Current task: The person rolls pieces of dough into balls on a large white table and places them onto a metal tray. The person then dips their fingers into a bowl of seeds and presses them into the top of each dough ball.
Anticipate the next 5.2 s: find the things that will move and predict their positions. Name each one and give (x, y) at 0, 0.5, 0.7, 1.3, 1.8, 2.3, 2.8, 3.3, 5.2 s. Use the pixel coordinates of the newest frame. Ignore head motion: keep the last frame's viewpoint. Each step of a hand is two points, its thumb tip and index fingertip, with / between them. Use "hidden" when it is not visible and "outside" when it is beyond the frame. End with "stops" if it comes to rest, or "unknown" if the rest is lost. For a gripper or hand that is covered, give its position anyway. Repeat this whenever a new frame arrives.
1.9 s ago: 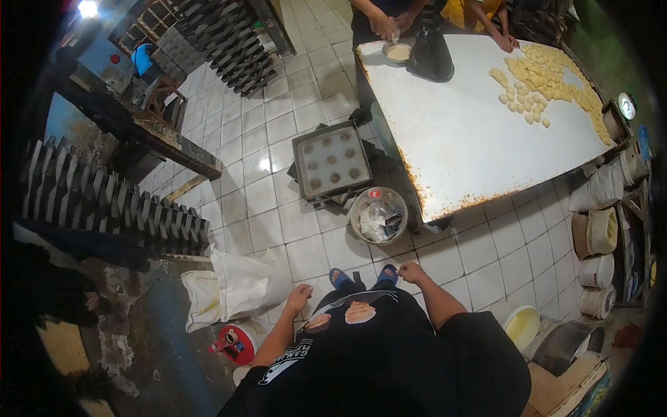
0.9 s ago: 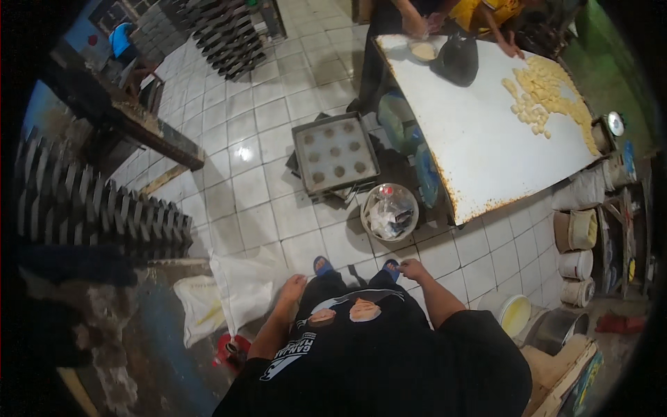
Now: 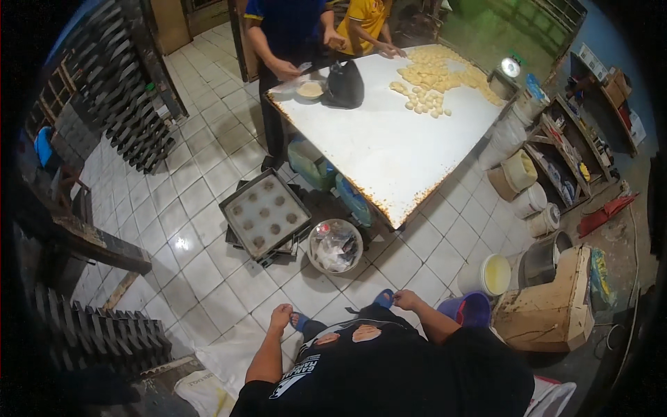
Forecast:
left hand: (291, 307)/(292, 307) (374, 234)/(368, 227) (407, 213)/(403, 200) (414, 199)/(404, 181) (409, 183)/(388, 166) (407, 169)/(382, 153) (414, 179)/(401, 169) (401, 256)/(388, 254) unknown
right hand: (390, 304)/(392, 297) (435, 273)/(436, 280) (449, 269)/(449, 275) (450, 186)/(449, 186) (408, 153)/(401, 142) (399, 145)/(391, 137) (396, 147)/(389, 140) (399, 168)/(394, 157) (365, 180)/(358, 162)

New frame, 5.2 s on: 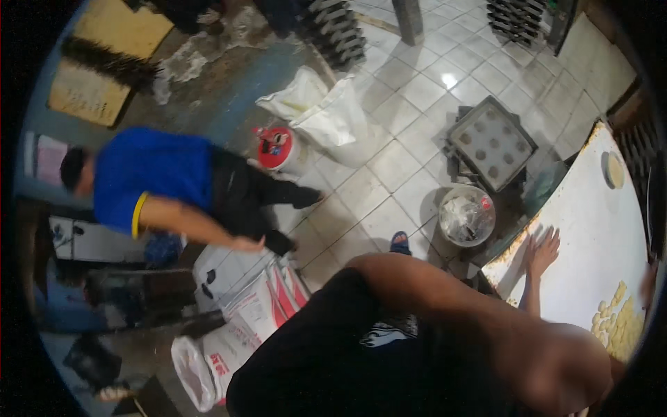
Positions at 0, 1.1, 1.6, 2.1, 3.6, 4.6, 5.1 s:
right hand: (535, 238)/(553, 229) (533, 105)/(551, 108) outside unknown

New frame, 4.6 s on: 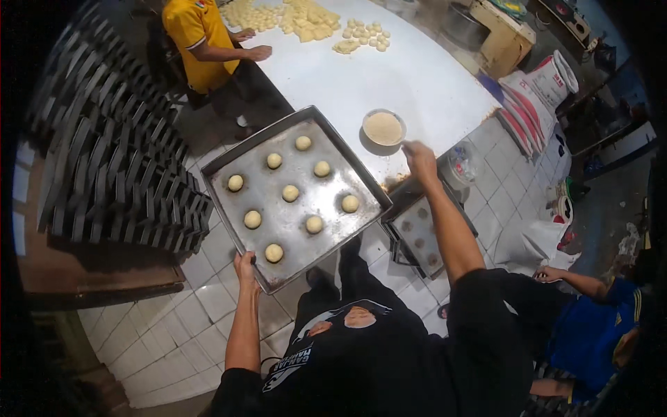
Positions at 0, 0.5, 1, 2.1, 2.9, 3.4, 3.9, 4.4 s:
square metal baking tray with nine dough balls: (294, 196) (298, 191) (296, 184) (290, 182) (299, 189) (297, 187) (288, 184) (281, 181)
left hand: (253, 253)/(252, 244) (254, 241)/(253, 239) (257, 237)/(256, 228) (259, 237)/(258, 227) (254, 239)/(255, 229) (260, 237)/(260, 229) (262, 235)/(261, 228) (271, 240)/(267, 233)
right hand: (405, 151)/(404, 146) (392, 139)/(394, 138) (338, 157)/(336, 155) (292, 155)/(292, 143) (396, 142)/(394, 139) (355, 194)/(357, 192) (304, 186)/(303, 181) (251, 170)/(250, 165)

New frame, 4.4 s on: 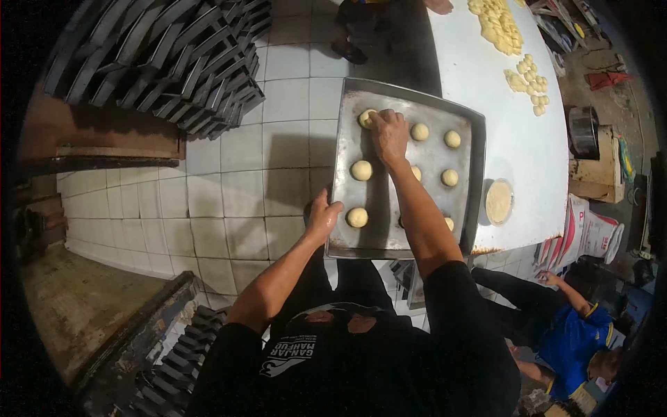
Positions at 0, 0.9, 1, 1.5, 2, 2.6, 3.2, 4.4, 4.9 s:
left hand: (338, 206)/(335, 190) (326, 199)/(329, 187) (324, 199)/(328, 187) (331, 199)/(331, 187) (339, 204)/(335, 191) (339, 200)/(333, 185) (341, 200)/(336, 185) (328, 197)/(330, 184) (329, 201)/(331, 186)
right hand: (373, 123)/(374, 115) (504, 210)/(506, 207) (495, 208)/(497, 204) (488, 178)/(488, 176) (370, 119)/(372, 115) (360, 171)/(361, 166) (357, 216)/(354, 208) (407, 204)/(405, 203) (423, 123)/(416, 122)

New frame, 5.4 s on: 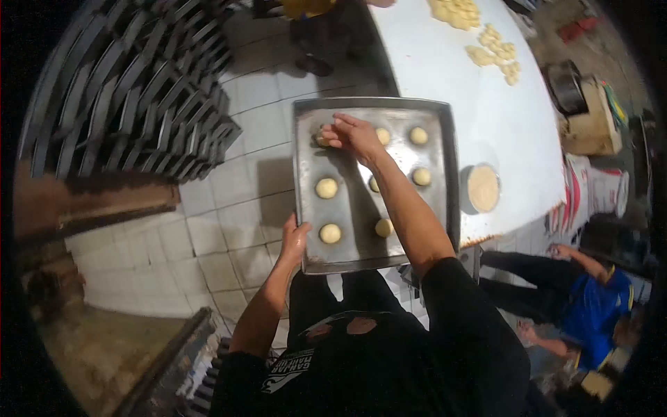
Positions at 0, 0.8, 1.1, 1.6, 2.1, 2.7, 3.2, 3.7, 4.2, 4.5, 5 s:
square metal baking tray with nine dough balls: (375, 185) (393, 189) (382, 184) (382, 182) (379, 183) (382, 188) (379, 190) (379, 188) (393, 196) (388, 195) (369, 249)
left hand: (310, 226)/(310, 211) (300, 225)/(302, 212) (302, 219)/(303, 209) (301, 216)/(301, 208) (297, 220)/(297, 213) (306, 223)/(307, 211) (310, 223)/(311, 211) (310, 222)/(311, 209) (305, 218)/(304, 214) (307, 234)/(304, 229) (349, 308)/(345, 303)
right hand: (342, 120)/(335, 118) (465, 166)/(463, 147) (405, 217)/(410, 188) (499, 211)/(503, 200) (482, 188)/(489, 179) (425, 176)/(424, 164) (433, 192)/(431, 169) (444, 199)/(446, 177) (460, 223)/(467, 208) (454, 220)/(455, 211) (465, 195)/(458, 187)

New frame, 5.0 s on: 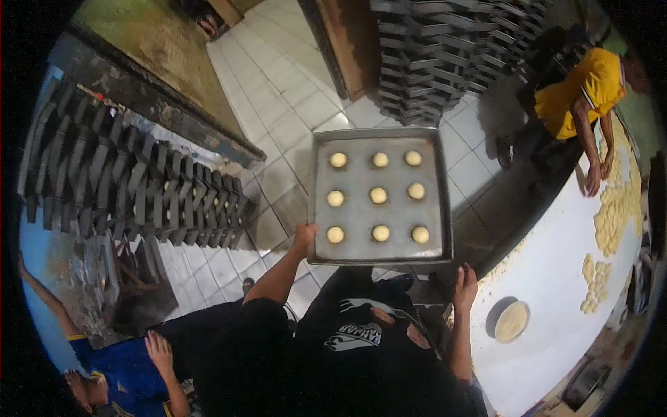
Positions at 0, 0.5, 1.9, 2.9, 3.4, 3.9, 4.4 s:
square metal baking tray with nine dough balls: (379, 196) (340, 181) (333, 162) stops
left hand: (318, 229)/(321, 227) (318, 225)/(319, 225) (378, 276)/(380, 270) unknown
right hand: (465, 271)/(468, 265) (484, 311)/(499, 299) (472, 284)/(482, 282) (324, 360)/(331, 351) (364, 390)/(369, 388) (343, 384)/(349, 380) outside

